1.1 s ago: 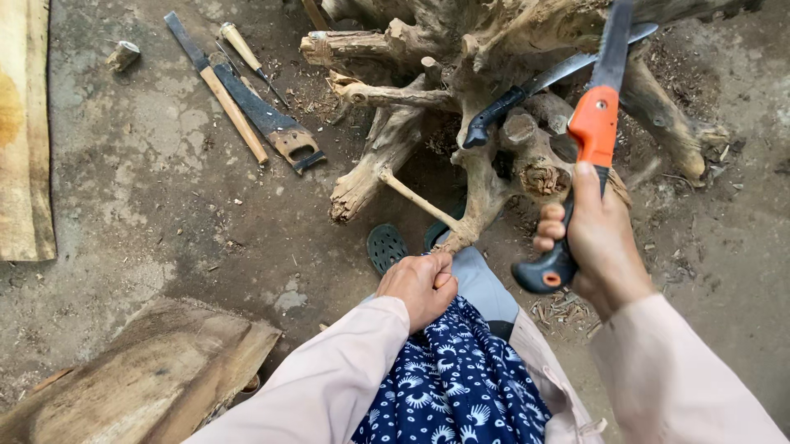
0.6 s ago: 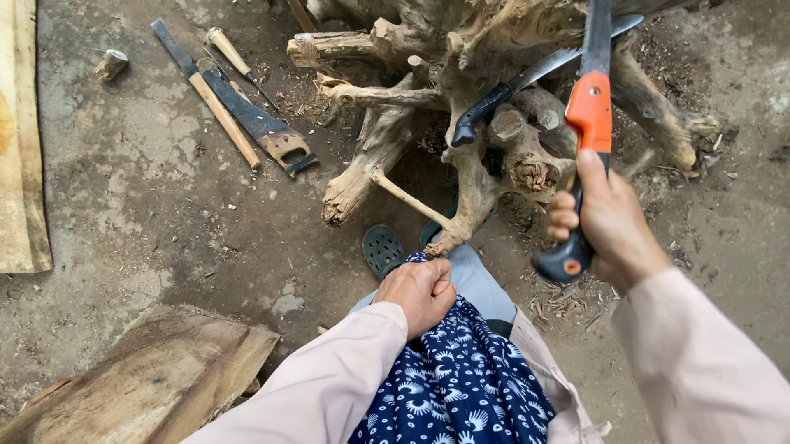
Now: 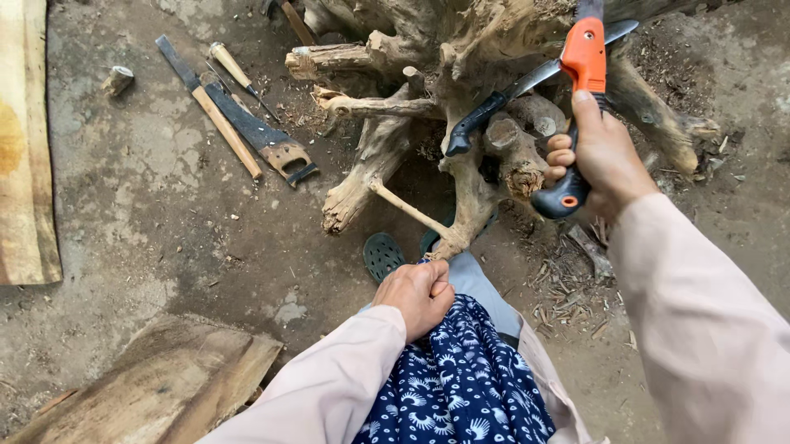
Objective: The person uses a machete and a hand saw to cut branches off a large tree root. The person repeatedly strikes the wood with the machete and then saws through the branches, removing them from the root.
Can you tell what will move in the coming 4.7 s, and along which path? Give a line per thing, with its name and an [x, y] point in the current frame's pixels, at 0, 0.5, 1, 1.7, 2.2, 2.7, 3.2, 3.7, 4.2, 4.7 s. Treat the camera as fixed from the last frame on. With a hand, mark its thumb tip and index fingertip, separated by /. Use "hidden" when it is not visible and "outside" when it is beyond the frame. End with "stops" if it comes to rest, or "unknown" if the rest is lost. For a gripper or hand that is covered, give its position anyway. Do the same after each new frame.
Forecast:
pruning saw with orange and black handle: [585, 58] outside [602, 58] [571, 134] [565, 160] [563, 148] [564, 116] [560, 75] [564, 79] [565, 80]
left hand: [443, 288]/[428, 294] [407, 370]/[402, 375] [425, 330]/[405, 340] [429, 355]/[418, 361] [431, 357]/[422, 361] [477, 251]/[469, 277] [511, 226]/[513, 243] [525, 212]/[525, 234] [550, 197]/[534, 235] [524, 233]/[514, 277]
right hand: [579, 104]/[572, 127] [555, 44]/[549, 77] [622, 95]/[588, 127] [581, 158]/[557, 190] [575, 183]/[551, 215] [573, 181]/[550, 212] [568, 154]/[546, 187] [564, 130]/[540, 164] [561, 128]/[540, 151] [563, 138]/[547, 163]

